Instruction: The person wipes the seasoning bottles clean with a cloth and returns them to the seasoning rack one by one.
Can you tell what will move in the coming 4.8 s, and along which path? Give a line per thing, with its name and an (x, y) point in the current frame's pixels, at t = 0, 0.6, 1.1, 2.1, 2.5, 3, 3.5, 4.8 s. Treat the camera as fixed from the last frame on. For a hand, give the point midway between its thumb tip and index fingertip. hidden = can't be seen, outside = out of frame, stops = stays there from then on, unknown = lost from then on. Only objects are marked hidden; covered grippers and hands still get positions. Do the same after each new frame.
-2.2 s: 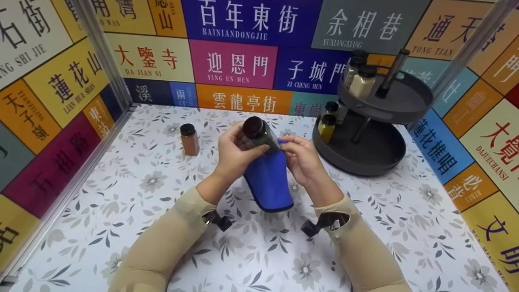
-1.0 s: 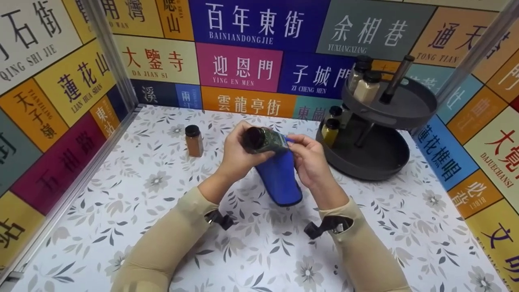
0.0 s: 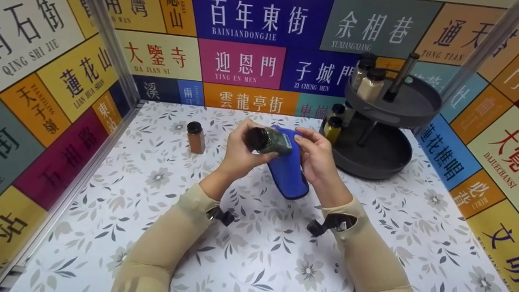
blue cloth: (289, 166) (294, 166) (293, 167) (281, 172) (279, 173) (281, 173) (286, 174) (275, 180)
right hand: (301, 130) (303, 129) (305, 130) (298, 132) (295, 134) (299, 133) (299, 136) (342, 143)

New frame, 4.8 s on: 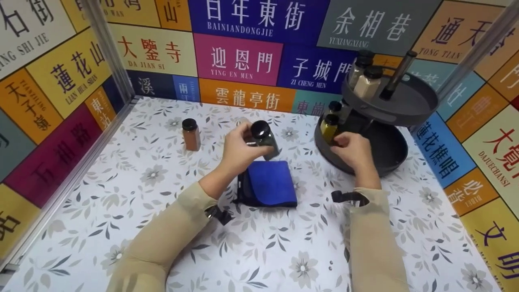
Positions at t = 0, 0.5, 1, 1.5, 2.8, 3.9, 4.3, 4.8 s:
green herb seasoning bottle: (264, 139) (299, 136) (323, 130) (329, 129) (340, 136) stops
left hand: (271, 137) (305, 134) (329, 127) (333, 126) (342, 134) (229, 126) (197, 112) (199, 124)
right hand: (339, 141) (343, 151) (344, 153) (344, 153) (345, 153) (343, 148) (335, 135) (293, 152)

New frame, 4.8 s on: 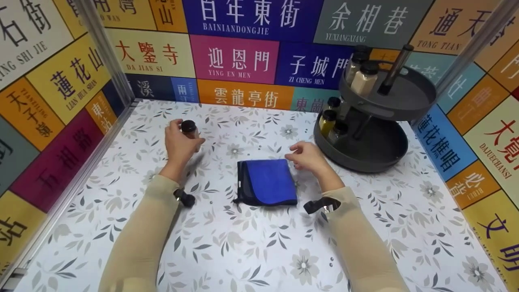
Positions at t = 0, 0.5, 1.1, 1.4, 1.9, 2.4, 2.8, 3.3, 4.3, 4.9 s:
blue cloth: (267, 182) (267, 181) (262, 186) (264, 174) (268, 151) (264, 158) (263, 162) (259, 164) (264, 162) (270, 149)
orange-brown seasoning bottle: (191, 134) (192, 136) (204, 131) (218, 127) (244, 140) (256, 150) (257, 151) (256, 148) (263, 139) (261, 139)
left hand: (199, 125) (199, 131) (211, 125) (225, 123) (251, 137) (265, 145) (267, 146) (267, 143) (274, 132) (271, 133)
right hand: (293, 150) (288, 161) (284, 163) (286, 148) (289, 132) (276, 136) (276, 141) (278, 143) (283, 134) (283, 133)

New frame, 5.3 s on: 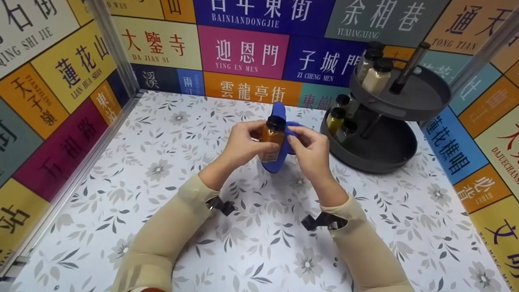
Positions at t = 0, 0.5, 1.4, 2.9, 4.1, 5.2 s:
blue cloth: (281, 149) (279, 155) (279, 151) (281, 158) (274, 152) (281, 163)
orange-brown seasoning bottle: (272, 139) (273, 143) (271, 137) (276, 143) (266, 127) (278, 141)
left hand: (281, 133) (283, 138) (280, 131) (287, 138) (276, 120) (289, 135)

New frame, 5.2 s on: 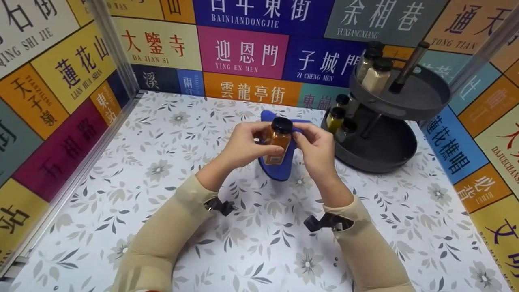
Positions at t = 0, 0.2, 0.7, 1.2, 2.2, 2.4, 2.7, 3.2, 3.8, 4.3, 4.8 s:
blue cloth: (281, 162) (284, 156) (276, 150) (268, 158) (286, 155) (283, 147) (275, 150) (267, 162) (275, 164) (286, 154) (283, 144)
orange-brown seasoning bottle: (277, 141) (277, 139) (265, 127) (259, 120) (279, 138) (274, 134) (265, 127) (264, 123) (274, 134) (278, 137) (271, 134)
left hand: (288, 135) (287, 133) (275, 120) (267, 112) (289, 132) (284, 129) (274, 119) (273, 113) (283, 127) (288, 128) (281, 126)
right hand: (297, 125) (298, 124) (286, 130) (280, 137) (299, 123) (294, 125) (283, 133) (284, 133) (291, 129) (299, 123) (290, 128)

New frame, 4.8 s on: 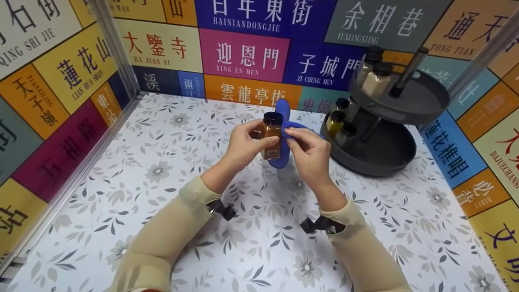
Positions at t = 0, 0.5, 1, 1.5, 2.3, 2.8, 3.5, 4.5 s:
blue cloth: (283, 146) (272, 150) (267, 161) (278, 168) (282, 158) (283, 164) (283, 163) (275, 157)
orange-brown seasoning bottle: (272, 136) (262, 125) (264, 124) (278, 140) (273, 138) (278, 143) (277, 140) (269, 131)
left hand: (282, 129) (271, 116) (272, 115) (288, 133) (284, 132) (289, 136) (289, 132) (277, 121)
right hand: (290, 131) (280, 141) (284, 137) (296, 129) (293, 131) (298, 128) (297, 128) (286, 136)

